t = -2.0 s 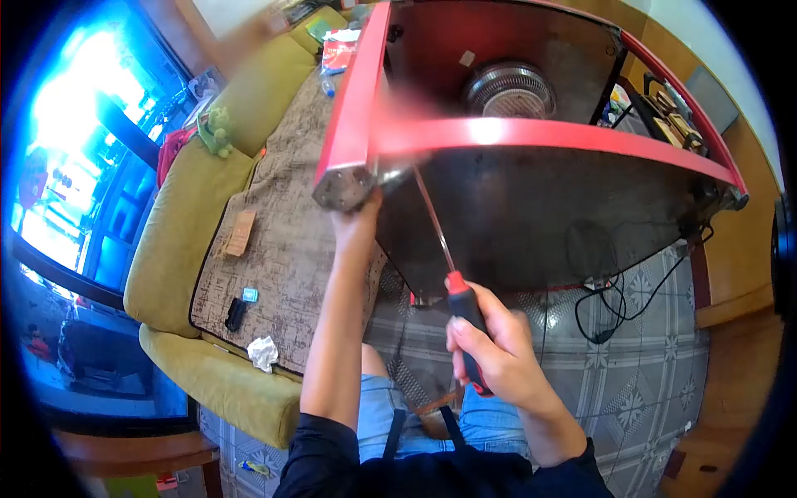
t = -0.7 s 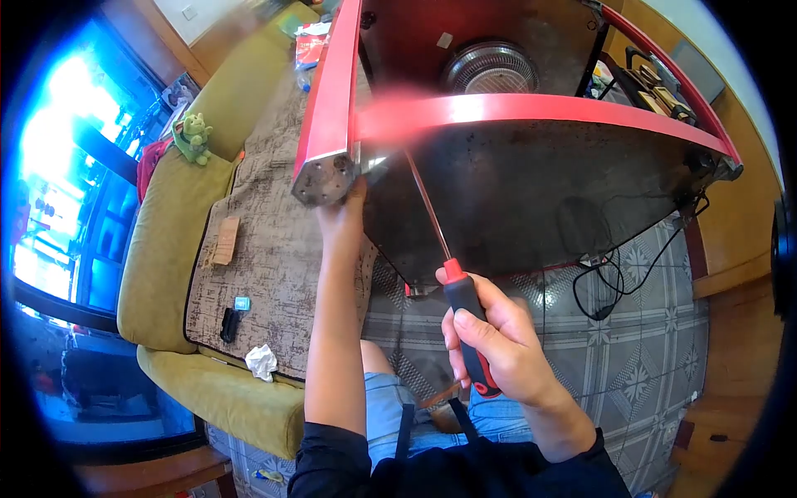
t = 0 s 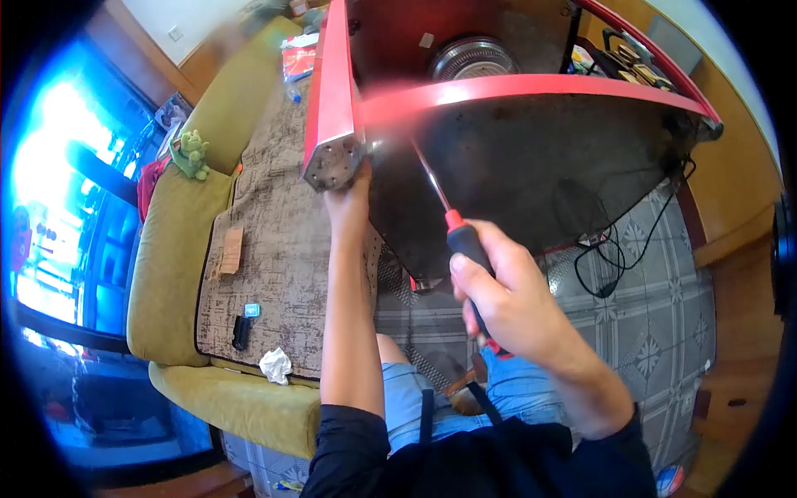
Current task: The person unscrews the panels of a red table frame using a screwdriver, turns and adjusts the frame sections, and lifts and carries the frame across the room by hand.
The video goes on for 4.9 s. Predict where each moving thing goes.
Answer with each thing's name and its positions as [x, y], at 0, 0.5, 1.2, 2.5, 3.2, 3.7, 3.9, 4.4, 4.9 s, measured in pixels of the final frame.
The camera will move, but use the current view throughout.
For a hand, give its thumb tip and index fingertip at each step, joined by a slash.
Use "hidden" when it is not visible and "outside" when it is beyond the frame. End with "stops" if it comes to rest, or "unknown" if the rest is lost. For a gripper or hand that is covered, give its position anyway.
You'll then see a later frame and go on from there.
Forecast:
red table frame with dark panels: [498, 112] [502, 113] [532, 104] [585, 93] [547, 117] [482, 126] [482, 126] [468, 139] [481, 139]
red and black screwdriver: [455, 222] [471, 226] [689, 137] [663, 100] [604, 267] [554, 273] [560, 283] [560, 290] [526, 278]
left hand: [367, 160]/[352, 152] [373, 168]/[356, 155] [353, 172]/[332, 166] [466, 160]/[441, 149] [511, 182]/[495, 167] [483, 219]/[459, 188] [488, 208]/[462, 178] [492, 204]/[473, 176] [486, 205]/[493, 168]
right hand: [459, 261]/[456, 249] [480, 275]/[490, 248] [675, 124]/[679, 138] [658, 98]/[657, 107] [596, 272]/[595, 276] [559, 308]/[560, 289] [558, 325]/[566, 298] [547, 321]/[562, 303] [510, 279]/[518, 264]

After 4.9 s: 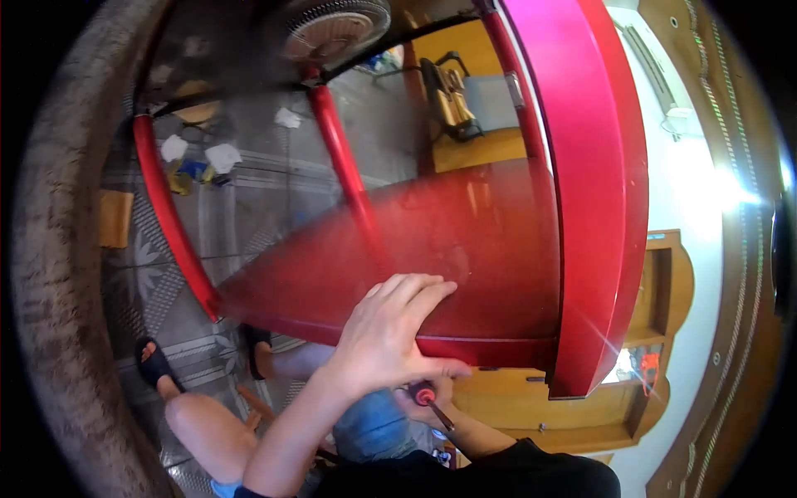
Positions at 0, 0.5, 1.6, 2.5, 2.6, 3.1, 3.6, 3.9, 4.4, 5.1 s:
red table frame with dark panels: [392, 187] [402, 178] [380, 212] [390, 234] [385, 238] [381, 245] [374, 242] [376, 234] [369, 235] [370, 219]
red and black screwdriver: [426, 396] [449, 413] [442, 400] [489, 426] [492, 426] [504, 424] [511, 418] [519, 419] [520, 419] [505, 427]
left hand: [465, 369]/[446, 285] [465, 364]/[444, 287] [477, 365]/[466, 292] [481, 344]/[531, 294] [494, 351]/[528, 293] [506, 363]/[515, 305] [510, 342]/[518, 300] [513, 331]/[524, 294] [511, 332]/[529, 297] [526, 339]/[543, 311]
right hand: [390, 390]/[404, 376] [363, 381]/[371, 364] [377, 410]/[382, 392] [485, 449]/[466, 439] [486, 450]/[469, 438] [499, 446]/[482, 437] [511, 439]/[490, 432] [525, 437]/[499, 442] [528, 432]/[501, 446] [503, 445]/[478, 442]

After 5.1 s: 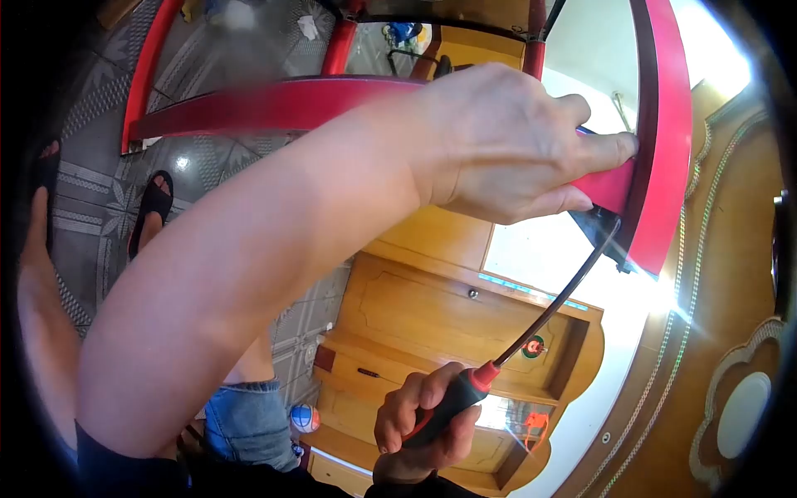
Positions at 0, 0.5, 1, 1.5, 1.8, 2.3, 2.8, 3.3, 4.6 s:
red table frame with dark panels: [392, 56] [402, 52] [397, 46] [394, 42] [398, 45] [421, 40] [417, 34] [418, 42] [513, 243]
red and black screwdriver: [488, 371] [497, 356] [493, 326] [488, 307] [486, 306] [480, 335] [497, 338] [503, 342] [484, 340]
left hand: [574, 195]/[611, 147] [582, 206]/[615, 160] [585, 205]/[618, 159] [584, 199]/[620, 153] [579, 199]/[621, 154] [564, 196]/[629, 147] [570, 199]/[620, 140] [553, 188]/[618, 137] [580, 277]/[564, 242]
right hand: [482, 403]/[430, 399] [494, 387]/[445, 385] [481, 359]/[450, 334] [471, 334]/[448, 309] [471, 333]/[445, 309] [468, 369]/[438, 345] [496, 373]/[452, 354] [514, 366]/[472, 383] [494, 369]/[441, 370]

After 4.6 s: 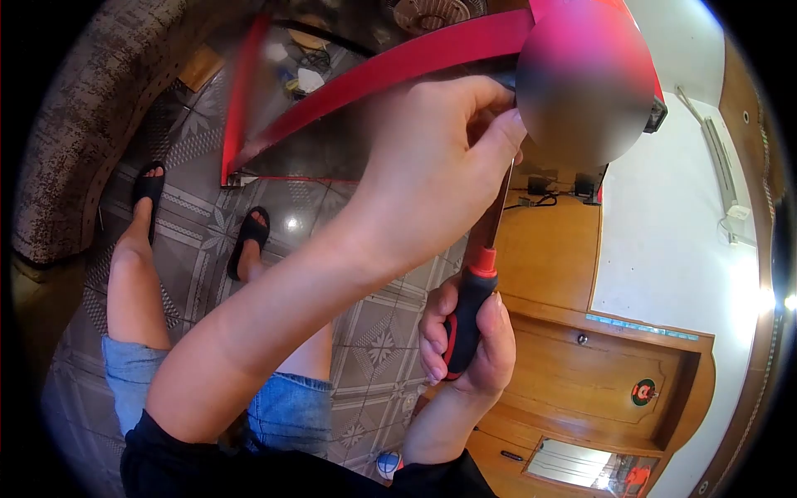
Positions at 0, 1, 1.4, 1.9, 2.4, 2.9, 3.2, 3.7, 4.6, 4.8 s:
red and black screwdriver: [486, 261] [494, 264] [516, 268] [502, 269] [542, 301] [525, 286] [535, 289] [539, 292] [531, 295] [535, 299]
left hand: [534, 125]/[521, 116] [518, 78]/[496, 84] [520, 59]/[507, 64] [507, 40]/[501, 55] [465, 22]/[468, 36] [497, 41]/[501, 59] [490, 34]/[486, 53] [478, 21]/[476, 33] [496, 48]/[497, 46] [513, 60]/[502, 51]
right hand: [504, 300]/[442, 306] [498, 313]/[462, 300] [539, 372]/[493, 297] [499, 359]/[461, 339] [483, 379]/[516, 321] [494, 359]/[461, 329] [501, 336]/[489, 330] [474, 374]/[512, 322] [487, 378]/[503, 307] [512, 370]/[484, 340]

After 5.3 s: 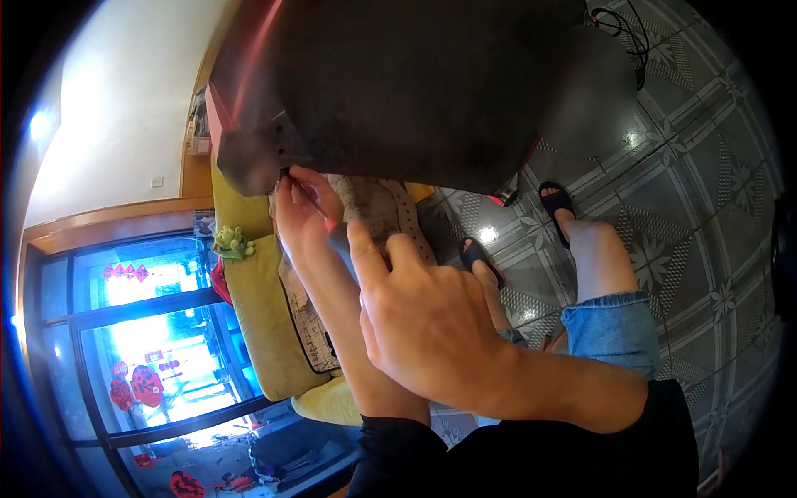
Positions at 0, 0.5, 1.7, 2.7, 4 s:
red and black screwdriver: [333, 227] [345, 221] [349, 219] [447, 318] [406, 331]
small metal screw: [284, 172] [286, 172] [289, 172] [317, 246] [304, 350]
left hand: [296, 170]/[298, 163] [285, 171]/[294, 165] [283, 173]/[294, 170] [302, 271]/[310, 256] [300, 357]/[298, 348]
right hand: [373, 299]/[363, 229] [373, 272]/[379, 236] [390, 259]/[376, 234] [482, 370]/[478, 326] [416, 359]/[420, 335]

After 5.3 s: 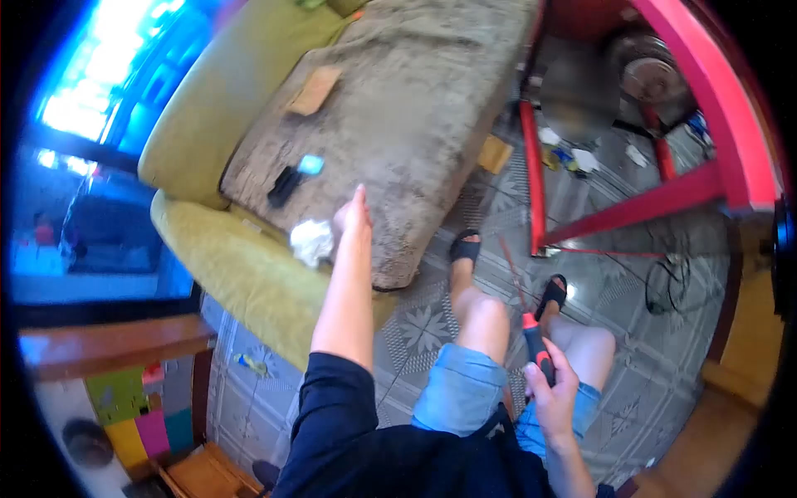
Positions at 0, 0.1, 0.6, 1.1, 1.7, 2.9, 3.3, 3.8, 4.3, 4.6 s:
red table frame with dark panels: [654, 124] [654, 124] [654, 124] [678, 177] [683, 180] [671, 195] [675, 203] [688, 211] [704, 229] [704, 229]
red and black screwdriver: [529, 321] [536, 327] [659, 371] [714, 291] [725, 216] [684, 282] [655, 280] [652, 284] [654, 289] [655, 293]
left hand: [356, 190]/[361, 199] [386, 184]/[386, 200] unknown
right hand: [530, 366]/[540, 342] [536, 376]/[545, 353] [640, 416]/[642, 395] [701, 277]/[699, 286] [720, 207]/[725, 215] [676, 284]/[678, 286] [657, 292]/[653, 285] [652, 293]/[651, 291] [655, 298]/[650, 298] [658, 303]/[650, 305]

